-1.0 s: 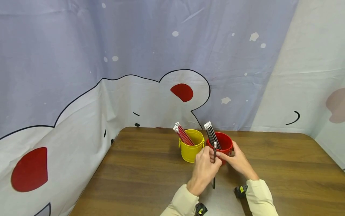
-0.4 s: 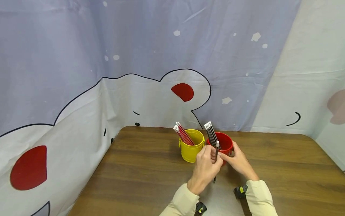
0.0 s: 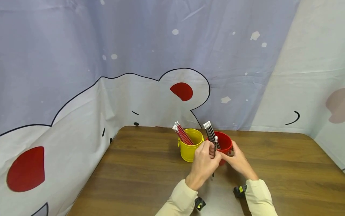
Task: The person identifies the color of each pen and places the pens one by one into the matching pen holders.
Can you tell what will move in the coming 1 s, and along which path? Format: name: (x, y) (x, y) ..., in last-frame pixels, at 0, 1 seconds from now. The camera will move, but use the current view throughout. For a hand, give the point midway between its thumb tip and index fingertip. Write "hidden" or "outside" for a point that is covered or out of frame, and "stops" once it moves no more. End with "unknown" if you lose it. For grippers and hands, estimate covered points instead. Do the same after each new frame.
black pencil with white eraser: (215, 156) (215, 127)
left hand: (215, 150) (215, 122)

